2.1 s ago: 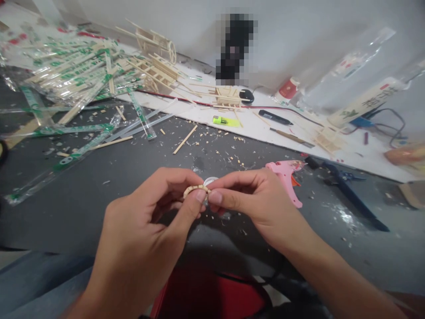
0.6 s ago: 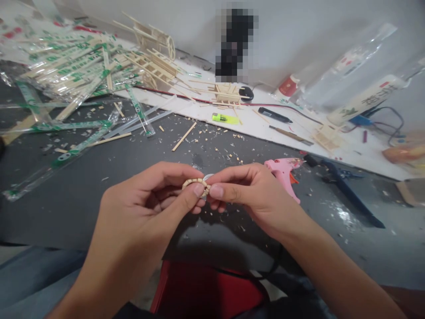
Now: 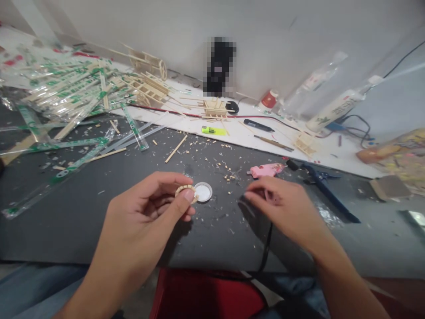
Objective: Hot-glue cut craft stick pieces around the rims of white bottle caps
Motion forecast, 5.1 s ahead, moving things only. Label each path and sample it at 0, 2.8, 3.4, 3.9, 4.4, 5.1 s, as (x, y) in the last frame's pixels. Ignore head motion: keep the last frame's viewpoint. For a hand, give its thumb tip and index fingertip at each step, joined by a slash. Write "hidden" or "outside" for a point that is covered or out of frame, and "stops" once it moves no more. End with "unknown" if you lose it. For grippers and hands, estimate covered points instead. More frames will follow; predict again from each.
segmented wooden ring: (186, 194) (207, 208) (207, 207) (201, 200) (198, 205) (197, 208)
pink hot glue gun: (268, 173) hidden (276, 221) (275, 186) (252, 164) (252, 164)
left hand: (196, 189)/(195, 188) (207, 210)/(210, 207) (206, 209)/(211, 207) (204, 200)/(201, 198) (205, 207)/(196, 199) (202, 212)/(197, 202)

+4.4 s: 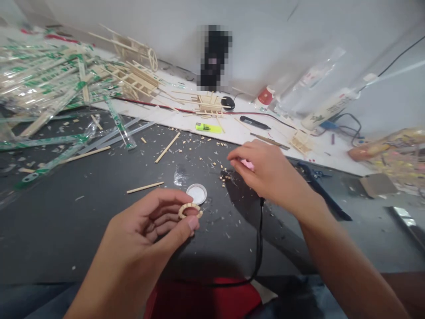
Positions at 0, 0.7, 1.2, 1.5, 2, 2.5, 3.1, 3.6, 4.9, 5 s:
segmented wooden ring: (190, 212) (189, 215) (187, 215) (183, 209) (187, 203) (188, 208) stops
tiny cut wood piece: hidden hidden hidden (218, 192) (217, 194) (205, 206) (203, 210) hidden hidden hidden
left hand: (198, 214)/(188, 205) (195, 219)/(189, 208) (195, 219)/(188, 206) (191, 215)/(182, 199) (198, 210)/(191, 195) (196, 209)/(193, 201) (191, 209)/(196, 203) (193, 204)/(191, 199) (197, 208)/(192, 201) (194, 206)/(191, 202)
right hand: (237, 165)/(230, 169) (229, 169)/(222, 173) (228, 170)/(224, 173) (219, 196)/(221, 195) (210, 203)/(217, 186) (200, 217)/(206, 202) (197, 221)/(202, 204) (201, 201)/(203, 199) (193, 213)/(198, 212) (193, 214)/(197, 213)

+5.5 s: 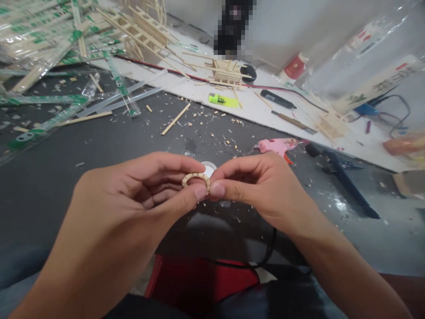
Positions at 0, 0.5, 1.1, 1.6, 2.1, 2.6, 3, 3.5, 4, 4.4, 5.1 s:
segmented wooden ring: (197, 183) (196, 181) (179, 162) (193, 168) (188, 175) (195, 185) (198, 188) (202, 191) stops
pink hot glue gun: (278, 147) (278, 147) (278, 147) (281, 153) (317, 157) (293, 180) (279, 191) stops
left hand: (207, 186)/(206, 177) (211, 186)/(204, 173) (197, 161)/(180, 150) (212, 170)/(194, 152) (208, 179)/(191, 164) (204, 180)/(195, 176) (207, 187)/(197, 185) (210, 193)/(203, 186) (210, 191)/(204, 185) (209, 190)/(204, 185) (207, 195)/(204, 188)
right hand: (203, 192)/(205, 190) (209, 182)/(213, 189) (247, 154)/(251, 154) (268, 167)/(286, 170) (305, 159)/(285, 165) (287, 198)/(280, 218) (264, 204)/(269, 224) (259, 206)/(273, 228) (260, 208)/(279, 229) (259, 210)/(279, 230) (258, 207)/(277, 228)

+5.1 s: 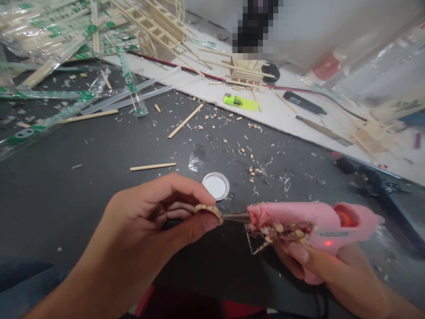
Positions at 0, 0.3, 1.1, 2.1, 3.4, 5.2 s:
segmented wooden ring: (209, 213) (208, 213) (208, 215) (200, 207) (212, 215) (209, 213)
pink hot glue gun: (312, 227) (311, 227) (311, 227) (328, 239) (320, 243) (318, 245)
left hand: (215, 217)/(213, 211) (214, 216)/(214, 209) (214, 220)/(213, 213) (206, 197)/(208, 192) (215, 204)/(220, 201) (208, 203)/(218, 205)
right hand: (279, 239)/(303, 268) (278, 239)/(304, 269) (280, 241)/(308, 271) (289, 246)/(295, 264) (280, 244)/(302, 275) (261, 250)/(304, 281)

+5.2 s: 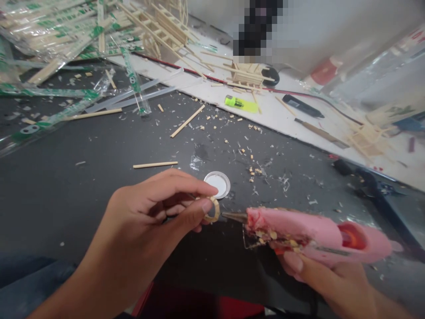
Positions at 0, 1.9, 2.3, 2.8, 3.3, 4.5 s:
segmented wooden ring: (211, 209) (197, 189) hidden hidden hidden (135, 134)
pink hot glue gun: (316, 237) (343, 200) (326, 187) (341, 182) (328, 191) (328, 191)
left hand: (210, 200)/(220, 202) (197, 180)/(204, 173) unknown
right hand: (261, 247)/(303, 277) (322, 208)/(311, 235) (314, 195)/(305, 209) (337, 178)/(314, 195) unknown

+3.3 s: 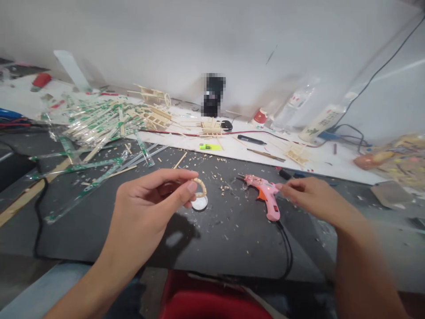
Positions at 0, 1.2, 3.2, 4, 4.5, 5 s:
segmented wooden ring: (197, 188) (147, 180) stops
short wooden stick: (162, 194) (162, 194) (162, 194) (162, 194) (164, 191) (177, 180)
dark blue cutters: (299, 176) (299, 176) (299, 176) (299, 176) (299, 176) (334, 186)
left hand: (196, 183)/(197, 178) (139, 162)/(140, 163) (131, 151)/(128, 133) (172, 184)/(168, 178) (170, 192)/(167, 189) (186, 172)/(183, 177)

